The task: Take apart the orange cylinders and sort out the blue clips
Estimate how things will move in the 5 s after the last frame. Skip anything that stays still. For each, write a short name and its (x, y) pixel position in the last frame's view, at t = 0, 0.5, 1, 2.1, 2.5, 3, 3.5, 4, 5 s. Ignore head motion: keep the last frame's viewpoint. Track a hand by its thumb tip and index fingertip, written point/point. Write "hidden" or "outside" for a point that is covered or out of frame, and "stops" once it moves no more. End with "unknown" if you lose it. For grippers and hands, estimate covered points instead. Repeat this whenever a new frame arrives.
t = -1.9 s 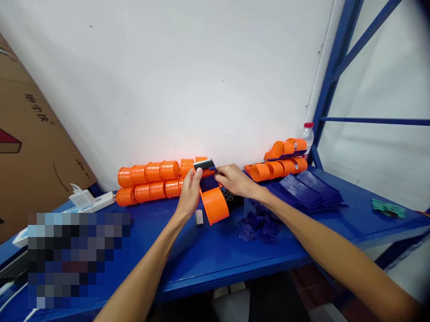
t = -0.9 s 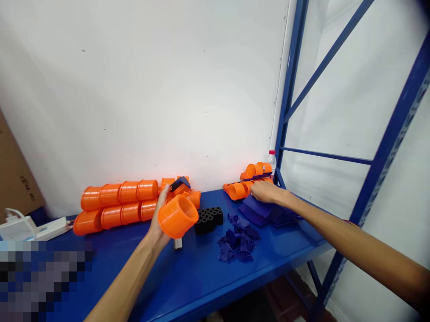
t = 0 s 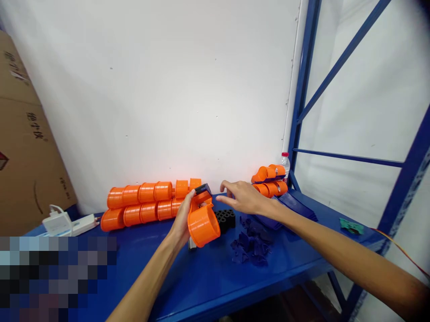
orange cylinder dispenser body: (203, 223) (202, 233) (190, 226) (198, 235) (189, 223) (191, 223) (190, 224) (201, 235) (161, 211)
small blue clip: (208, 188) (208, 194) (248, 218) hidden hidden hidden hidden hidden hidden
black roller tube: (201, 189) (203, 196) (191, 191) (205, 195) (235, 216) (230, 221) hidden hidden hidden
small metal blade: hidden hidden hidden hidden (185, 186) (187, 187) (188, 188) (205, 191) (201, 217)
left hand: (199, 191)/(207, 194) (202, 192)/(201, 198) (188, 188)/(193, 195) (201, 190)/(205, 199) (182, 186)/(189, 192) (183, 187)/(190, 196) (186, 185)/(191, 195) (202, 190)/(201, 201) (149, 186)/(151, 190)
right hand: (218, 197)/(222, 192) (211, 199)/(212, 199) (251, 217)/(246, 222) (211, 196)/(211, 194) (238, 217)/(237, 212) (232, 225)/(231, 224) (235, 218)/(228, 215) (214, 208)/(212, 203) (209, 219)/(216, 222)

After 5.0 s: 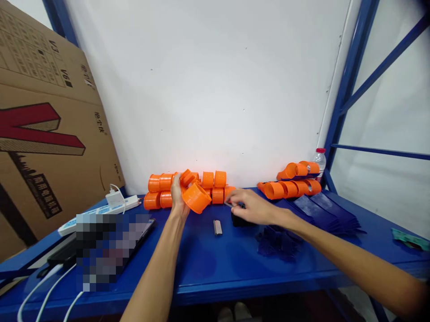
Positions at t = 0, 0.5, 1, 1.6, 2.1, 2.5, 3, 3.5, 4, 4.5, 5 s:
orange cylinder dispenser body: (195, 195) (194, 197) (218, 202) (266, 172) (243, 189) stops
orange cylinder dispenser body: (272, 190) (272, 190) (272, 190) (272, 190) (272, 190) (272, 190) (272, 190) (256, 189) (231, 189) (237, 205) (245, 208)
small blue clip: hidden hidden hidden hidden hidden hidden hidden hidden (222, 164) (229, 175) (236, 179)
black roller tube: hidden hidden hidden hidden hidden hidden hidden hidden (215, 164) (222, 175) (229, 176)
small metal blade: (228, 205) (216, 222) hidden hidden hidden hidden hidden hidden hidden hidden hidden
right hand: (236, 207)/(243, 211) (213, 238)/(220, 225) (231, 220)/(216, 201) (268, 186)/(258, 165) (249, 194)/(244, 186) (245, 200)/(240, 186) (286, 164)/(278, 155) unknown

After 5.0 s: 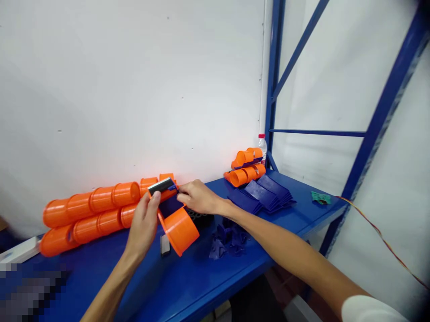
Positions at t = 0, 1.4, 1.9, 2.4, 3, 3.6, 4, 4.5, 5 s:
orange cylinder dispenser body: (178, 225) (148, 236) (150, 239) (152, 243) (156, 264) (126, 258) (133, 265) (136, 262) (129, 247)
flat blue plastic plate: (171, 205) (245, 185) (261, 189) (260, 194) hidden hidden hidden hidden hidden
small blue clip: (173, 187) (145, 186) (156, 189) (166, 191) (179, 194) (236, 208) hidden hidden hidden
black roller tube: (162, 186) (137, 198) (148, 197) (158, 196) (170, 198) (149, 192) (161, 196) (183, 191) (212, 217)
small metal blade: (159, 182) hidden hidden hidden hidden hidden hidden (159, 193) (141, 190)
left hand: (162, 190)/(165, 196) (136, 197)/(151, 195) unknown
right hand: (178, 197)/(186, 204) (238, 172)/(239, 173) (254, 178)/(255, 179) (241, 176)/(245, 176) (178, 201)/(183, 196) (239, 208)/(246, 211) (219, 202)/(219, 203) (193, 194)/(192, 191) (219, 215)/(218, 216)

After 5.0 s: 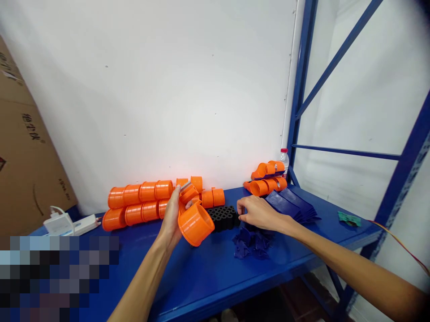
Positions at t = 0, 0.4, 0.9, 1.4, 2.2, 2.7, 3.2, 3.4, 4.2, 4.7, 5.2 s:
orange cylinder dispenser body: (195, 220) (197, 222) (199, 240) (178, 231) (165, 214) (199, 207) (210, 181) (206, 183) (211, 181) (210, 181) (207, 181)
small metal blade: (185, 185) (188, 185) (207, 194) (218, 195) (192, 239) hidden hidden hidden hidden hidden hidden
left hand: (182, 186)/(191, 187) (186, 182)/(194, 189) (205, 189)/(208, 201) (187, 186)/(187, 198) (154, 188)/(161, 189) unknown
right hand: (244, 217)/(243, 217) (239, 219)/(238, 216) (216, 199)/(224, 201) (220, 196)/(230, 204) (192, 242)/(199, 230) (211, 214)/(200, 196) (211, 189)/(208, 176) (207, 191)/(204, 177) (253, 165)/(249, 159) (212, 191)/(208, 172) (208, 189)/(202, 176)

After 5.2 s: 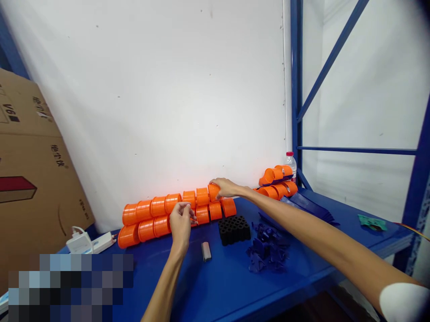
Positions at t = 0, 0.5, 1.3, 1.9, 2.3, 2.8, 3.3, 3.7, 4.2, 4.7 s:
left hand: (191, 205)/(189, 206) (189, 207)/(189, 209) (131, 230)/(124, 228) (130, 231)/(128, 232) unknown
right hand: (217, 199)/(209, 186) (217, 204)/(210, 186) (220, 202)/(213, 188) (216, 202)/(209, 186) (218, 204)/(211, 185) (220, 204)/(214, 183) (221, 197)/(212, 182) (228, 213)/(227, 203) (225, 213)/(226, 203) (226, 215)/(224, 198)

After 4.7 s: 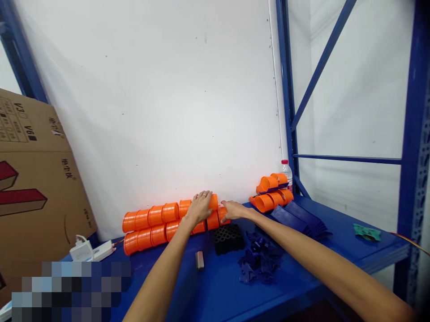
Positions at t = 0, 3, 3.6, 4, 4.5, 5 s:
orange cylinder dispenser body: (263, 184) (218, 244) (232, 251) (234, 246) (200, 228) (222, 239)
flat blue plastic plate: hidden (228, 247) (217, 229) (220, 221) (270, 205) (276, 222)
left hand: (210, 209)/(212, 193) (209, 209)/(220, 216) (208, 211)/(215, 214) (205, 210)/(211, 211) (186, 205)/(199, 205) (197, 207)/(209, 209)
right hand: (222, 224)/(221, 207) (227, 210)/(229, 218) (222, 224)/(229, 228) (222, 216)/(230, 224) (260, 194)/(267, 201) (254, 207)/(260, 209)

